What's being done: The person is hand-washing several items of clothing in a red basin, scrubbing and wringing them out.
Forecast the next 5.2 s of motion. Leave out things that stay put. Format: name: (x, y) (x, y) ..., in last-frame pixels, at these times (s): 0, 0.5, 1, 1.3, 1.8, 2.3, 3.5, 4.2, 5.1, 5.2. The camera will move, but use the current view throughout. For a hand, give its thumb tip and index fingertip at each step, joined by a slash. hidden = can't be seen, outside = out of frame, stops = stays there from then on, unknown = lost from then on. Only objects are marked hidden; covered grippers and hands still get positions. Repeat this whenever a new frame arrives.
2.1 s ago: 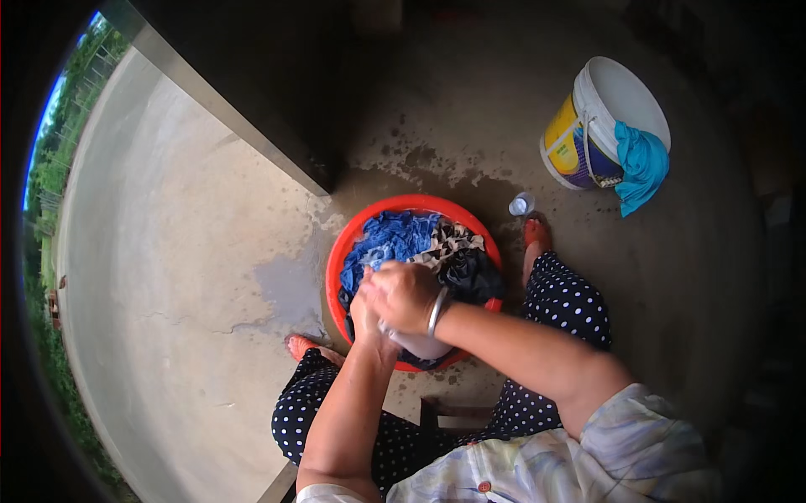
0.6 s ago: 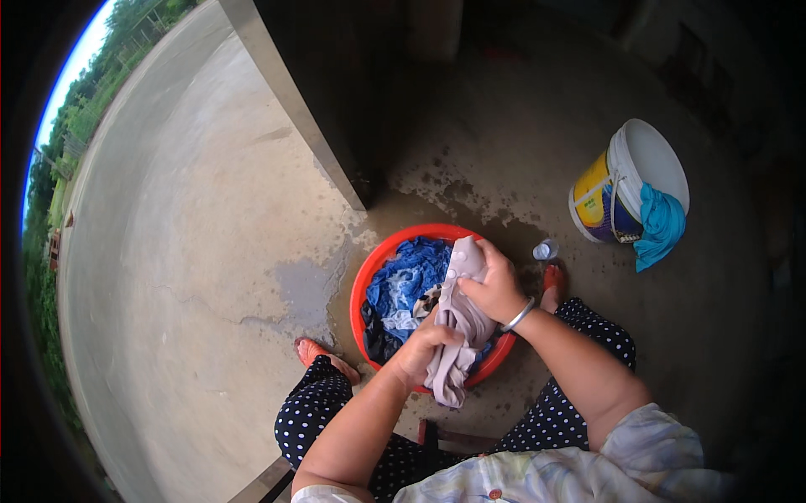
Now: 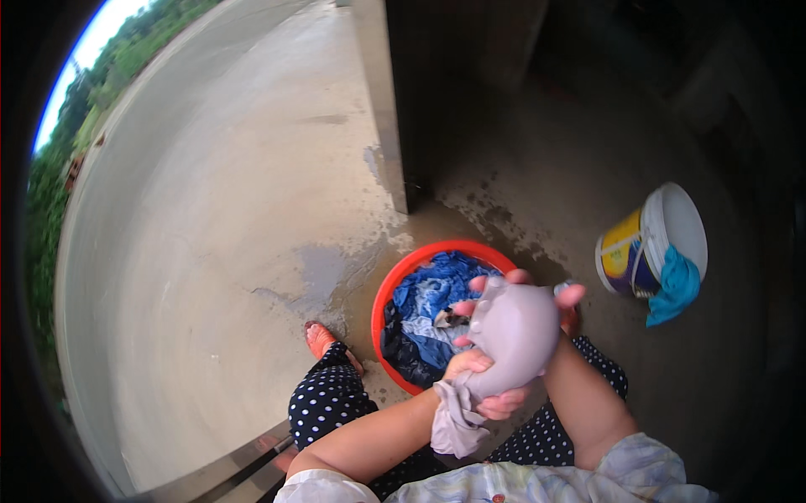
pale lilac bra: (504, 342) (501, 336) (483, 310) (475, 289) (468, 303) (476, 375) (554, 256) (691, 212) (691, 281) (691, 281)
left hand: (478, 360)/(538, 378) (515, 356)/(509, 346) (468, 332)/(461, 313) (485, 317)/(463, 270) (477, 309)/(478, 298) (524, 422)/(526, 416) (425, 266)/(443, 270) (471, 302)/(471, 303) (452, 295)/(449, 287) (462, 289)/(457, 280)
right hand: (584, 290)/(512, 277) (481, 302)/(492, 295) (461, 325)/(466, 304) (495, 280)/(506, 268) (484, 296)/(475, 298) (438, 368)/(457, 377) (616, 267)/(601, 259) (721, 267)/(717, 252) (656, 292)/(652, 292) (616, 281)/(613, 281)

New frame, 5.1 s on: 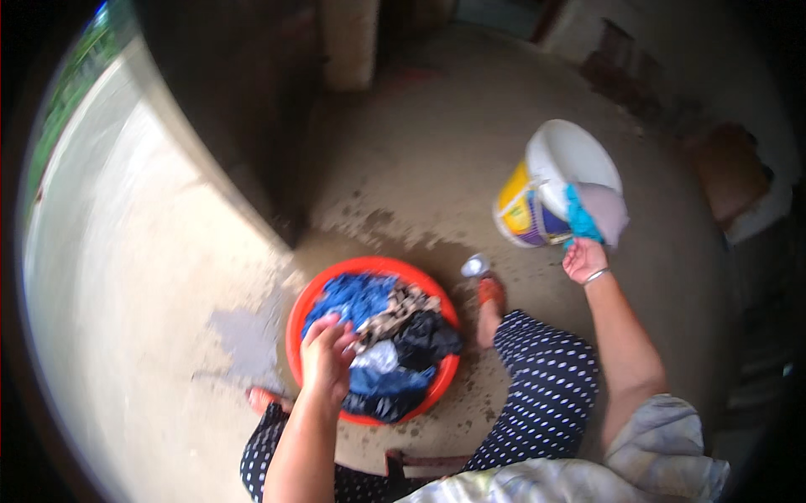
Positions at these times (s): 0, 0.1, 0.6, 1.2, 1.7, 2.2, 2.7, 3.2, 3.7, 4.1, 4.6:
beige and black patterned garment: (397, 314) (397, 314) (402, 323) (356, 320) (377, 319) (376, 366) (381, 340) (371, 354) (379, 338) (376, 328) (365, 345)
left hand: (340, 325)/(336, 317) (345, 316)/(339, 308) (302, 318)/(298, 310) (290, 311)/(286, 302) (349, 322)/(366, 323) (348, 336)/(368, 328) (348, 332)/(366, 325) (356, 351)/(364, 336) (430, 390)/(417, 349) (417, 377)/(398, 350) (413, 389)/(415, 370)
right hand: (576, 234)/(572, 236) (519, 244)/(515, 245) (397, 346)/(405, 328) (401, 304)/(393, 296) (399, 296)/(383, 287) (347, 332)/(356, 329) (390, 291)/(388, 298) (375, 422)/(382, 409) (399, 315)/(391, 324) (404, 292)/(398, 300) (419, 378)/(420, 386)

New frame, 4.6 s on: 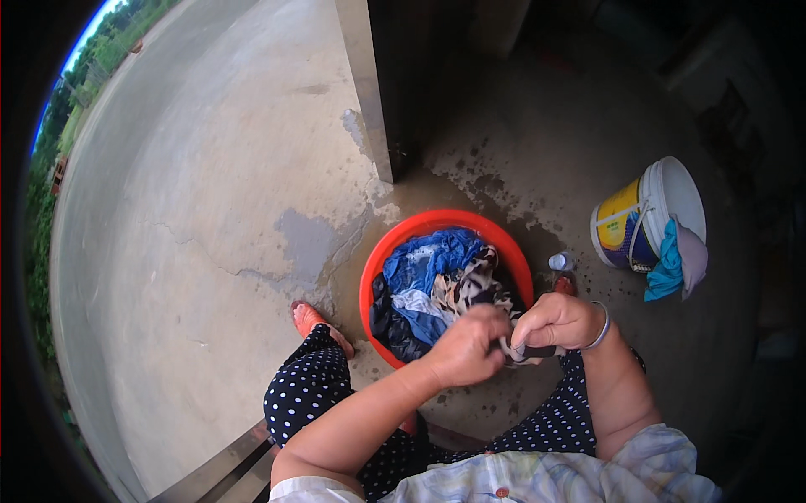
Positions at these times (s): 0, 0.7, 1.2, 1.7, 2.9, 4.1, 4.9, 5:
beige and black patterned garment: (479, 296) (524, 293) (522, 286) (541, 293) (463, 295) (504, 280) (484, 280) (481, 279)
left hand: (498, 354)/(508, 336) (471, 305)/(456, 289) (458, 285)/(460, 277) (500, 319)/(496, 308) (426, 261)/(464, 258) (479, 319)/(483, 307) (326, 212)/(337, 205) (313, 214)/(323, 206)
right hand: (527, 343)/(520, 352) (590, 246)/(575, 245) (588, 239)/(577, 236) (620, 254)/(606, 253) (490, 332)/(491, 291) (545, 237)/(511, 235) (541, 255)/(511, 251) (545, 258)/(513, 254)

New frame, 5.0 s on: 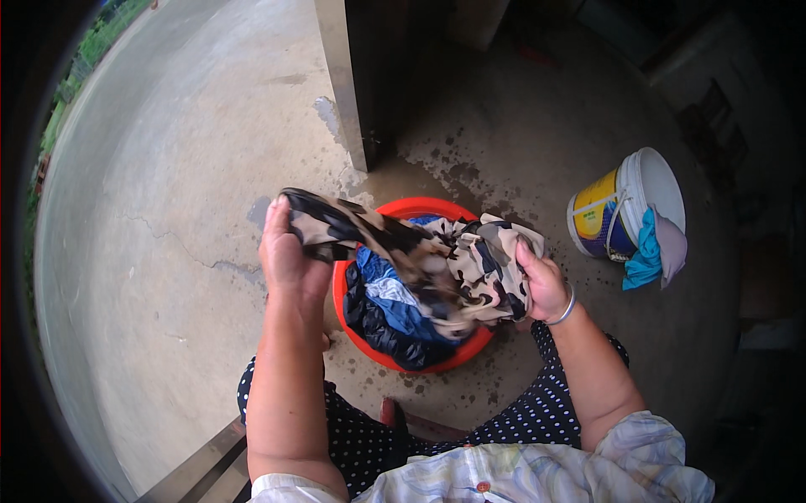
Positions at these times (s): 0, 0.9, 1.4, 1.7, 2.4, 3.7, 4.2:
beige and black patterned garment: (453, 264) (489, 279) (448, 266) (393, 247) (439, 261) (443, 262) (494, 259)
left hand: (283, 199)/(293, 191) (401, 245)/(381, 214) (373, 237)/(388, 237) (277, 205)/(298, 195) (389, 224)/(385, 203) (398, 214)/(406, 198) (437, 271)/(443, 276)
right hand: (519, 243)/(486, 240) (558, 270)/(511, 219) (526, 247)/(504, 235) (506, 260)/(506, 247) (480, 245)/(464, 235) (520, 225)/(492, 228) (612, 202)/(572, 187)

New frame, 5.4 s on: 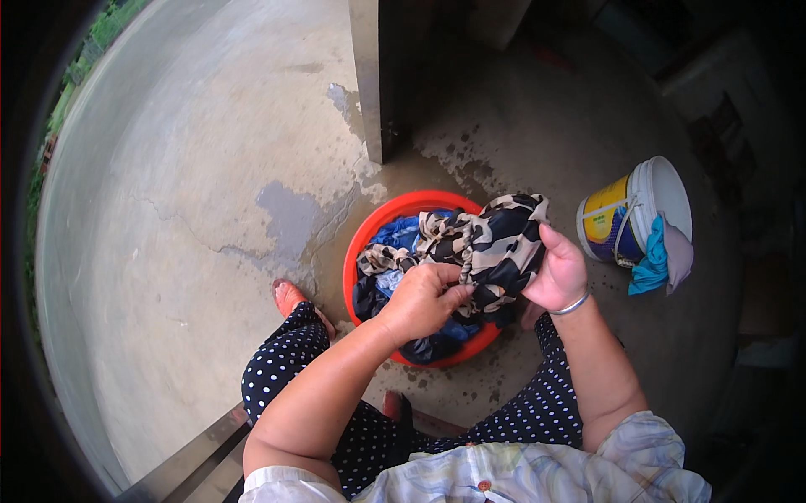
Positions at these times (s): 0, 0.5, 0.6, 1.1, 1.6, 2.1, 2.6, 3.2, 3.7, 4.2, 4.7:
beige and black patterned garment: (489, 251) (476, 267) (475, 267) (482, 276) (437, 263) (481, 249) (483, 241) (489, 213) (432, 311) (470, 293) (457, 248)
left hand: (469, 291)/(470, 283) (424, 233)/(434, 238) (420, 234)/(421, 229) (449, 263)/(459, 269) (410, 233)/(438, 229) (393, 218)/(397, 219) (467, 291)/(457, 270) (288, 171)/(330, 147) (504, 387)/(520, 361) (435, 272)/(452, 274) (473, 300)/(482, 268)
right hand: (545, 221)/(504, 210) (547, 219)/(522, 216) (544, 218)/(518, 216) (511, 225)/(494, 232) (460, 289)/(463, 252) (573, 198)/(550, 197) (592, 216)/(539, 200) (671, 200)/(656, 186) (469, 314)/(444, 305) (569, 341)/(556, 354) (497, 258)/(482, 259)

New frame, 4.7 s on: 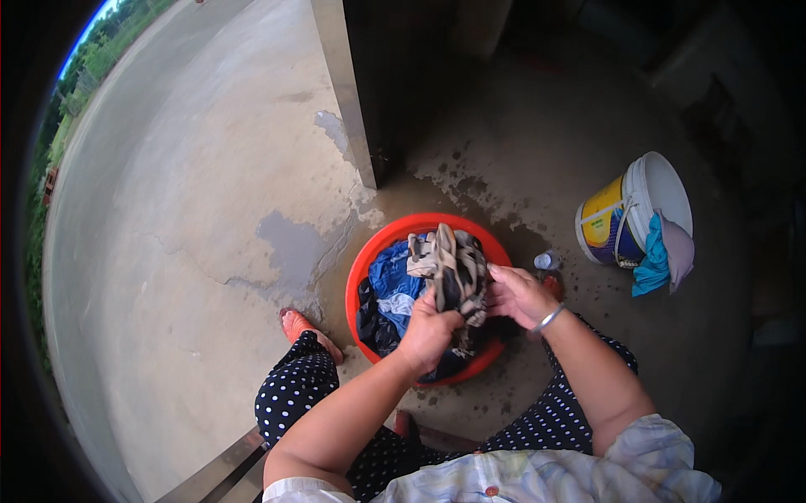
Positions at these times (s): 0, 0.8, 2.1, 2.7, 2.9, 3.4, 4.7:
beige and black patterned garment: (448, 270) (457, 317) (454, 284) (451, 302) (465, 295) (431, 314) (439, 282)
left hand: (467, 320)/(474, 289) (432, 275)/(440, 280) (391, 236)/(389, 230) (447, 297)/(457, 282) (462, 324)/(471, 304) (483, 325)/(490, 292) (445, 303)/(441, 290)
right hand: (489, 276)/(475, 278) (489, 342)/(473, 328) (494, 278)/(489, 266) (393, 404)/(373, 353) (387, 384)/(363, 355) (503, 282)/(485, 267) (449, 332)/(454, 331)

